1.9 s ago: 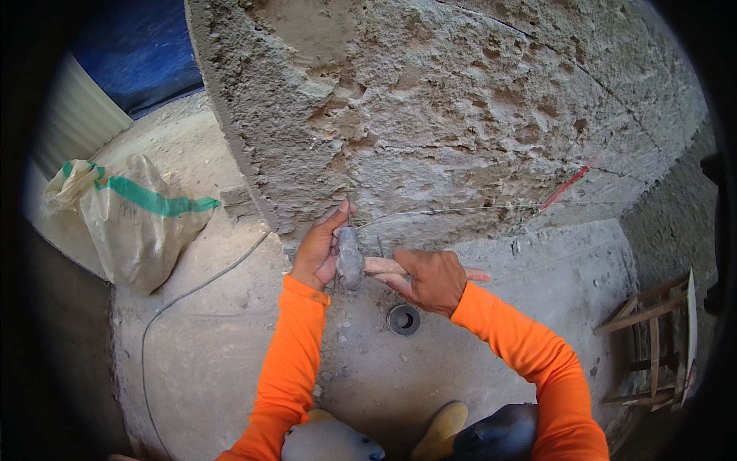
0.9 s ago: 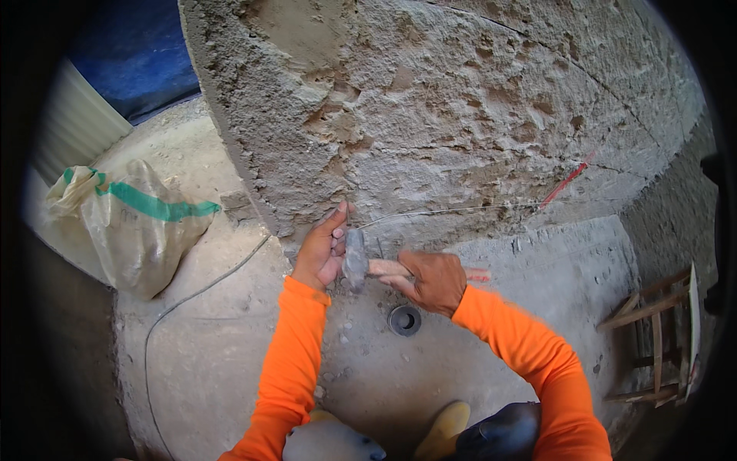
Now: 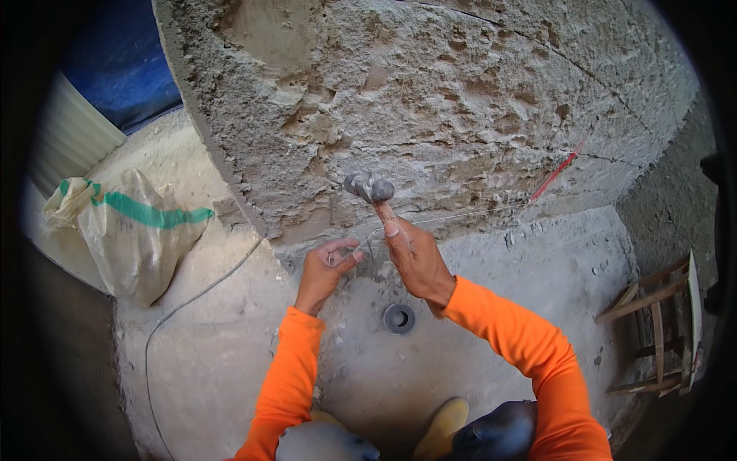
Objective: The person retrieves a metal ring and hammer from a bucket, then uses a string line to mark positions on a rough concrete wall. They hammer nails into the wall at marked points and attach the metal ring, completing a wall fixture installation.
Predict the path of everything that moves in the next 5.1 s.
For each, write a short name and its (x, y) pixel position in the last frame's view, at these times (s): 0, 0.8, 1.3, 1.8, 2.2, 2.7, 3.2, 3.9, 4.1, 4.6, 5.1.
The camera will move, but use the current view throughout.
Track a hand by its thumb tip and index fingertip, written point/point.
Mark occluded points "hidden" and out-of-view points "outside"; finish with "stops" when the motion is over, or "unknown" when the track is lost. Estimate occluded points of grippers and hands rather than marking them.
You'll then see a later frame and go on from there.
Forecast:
small sledgehammer with wooden handle: (383, 211) (383, 237) (371, 213) (372, 222) (365, 284) (363, 283) (429, 340) (464, 340) stops
thin white string line: (415, 214) (416, 210) (415, 210) (415, 210) (412, 210) (411, 209) (416, 213) (423, 198) (417, 196) (432, 201) (435, 204)
left hand: (360, 253)/(358, 246) (324, 212)/(335, 218) (326, 215)/(334, 220) (324, 214)/(333, 221) (328, 211)/(337, 215) (329, 212)/(340, 215) (333, 242)/(329, 234) (323, 221)/(321, 217) (322, 215)/(319, 211) (338, 236)/(341, 232) (346, 227)/(344, 212)
right hand: (382, 224)/(374, 219) (387, 247)/(393, 259) (376, 223)/(378, 228) (381, 236)/(382, 242) (373, 292)/(387, 270) (373, 279)/(391, 261) (433, 347)/(441, 336) (439, 260)/(443, 251) (390, 225)/(389, 214) (361, 214)/(360, 207) (378, 228)/(370, 220)

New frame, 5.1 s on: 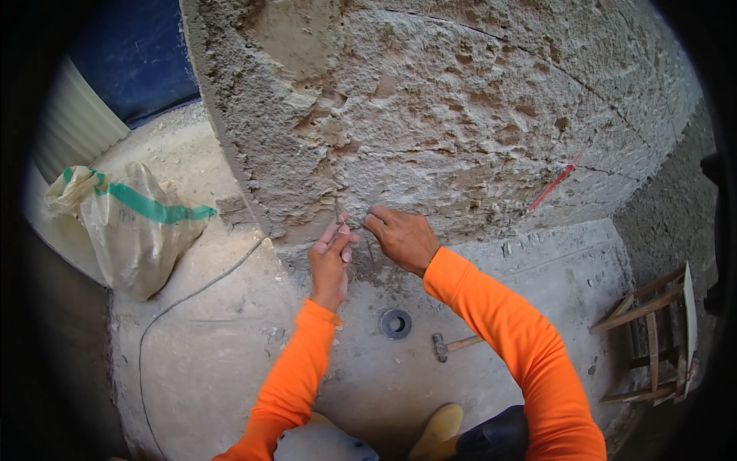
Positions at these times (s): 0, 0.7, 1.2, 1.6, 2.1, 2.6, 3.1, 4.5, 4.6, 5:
left hand: (348, 230)/(346, 216) (363, 230)/(365, 228) (356, 232)/(358, 232) (346, 232)/(349, 234) (351, 222)/(352, 225) (355, 224)/(356, 224) (357, 222)/(359, 222) (360, 223)/(366, 218) (360, 222)/(365, 219) (352, 223)/(353, 221)

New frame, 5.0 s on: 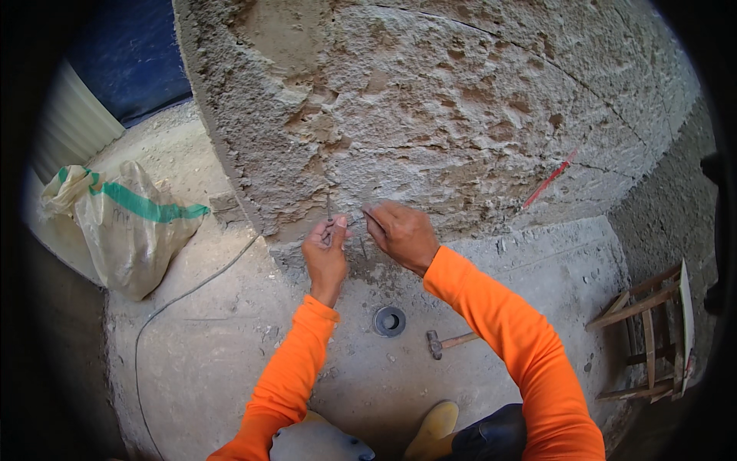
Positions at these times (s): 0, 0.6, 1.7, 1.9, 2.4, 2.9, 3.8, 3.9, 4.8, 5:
left hand: (345, 220)/(345, 218) (359, 215)/(356, 205) (355, 210)/(356, 203) (352, 215)/(356, 210) (348, 220)/(353, 210) (346, 225)/(345, 213) (353, 218)/(354, 212) (352, 220)/(351, 211) (338, 206)/(346, 210) (343, 209)/(348, 214)
right hand: (369, 223)/(370, 215) (372, 216)/(367, 208) (357, 221)/(350, 210) (353, 224)/(351, 219) (331, 213)/(323, 227) (337, 254)/(331, 268) (366, 244)/(365, 261) (362, 239)/(360, 256) (349, 235)/(350, 257) (352, 229)/(353, 252)

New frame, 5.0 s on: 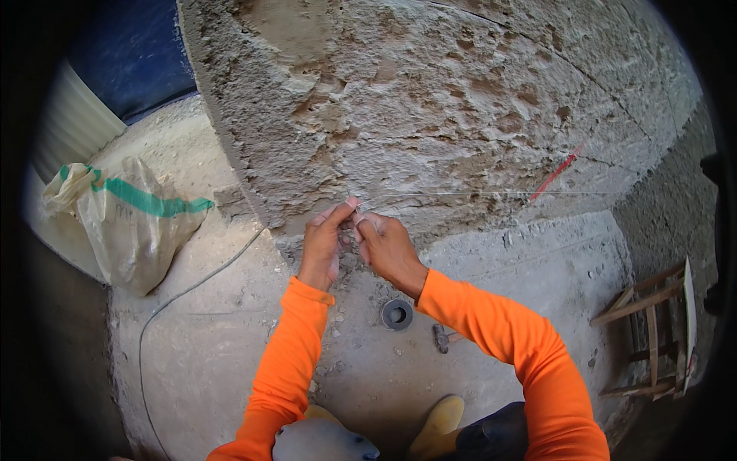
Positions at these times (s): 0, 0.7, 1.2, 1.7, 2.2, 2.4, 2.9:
small sledgehammer with wooden handle: (446, 338) (446, 338) (446, 338) (446, 338) (463, 334) (469, 324) (384, 271)
left hand: (350, 200)/(355, 206) (333, 200)/(341, 205) (335, 203)/(342, 206) (328, 200)/(337, 202) stops
right hand: (360, 220)/(360, 244) (342, 221)/(347, 246) (382, 244)/(391, 262) (457, 350)/(453, 326) (465, 339)/(461, 324) (460, 332)/(464, 319) (386, 284)/(397, 263)

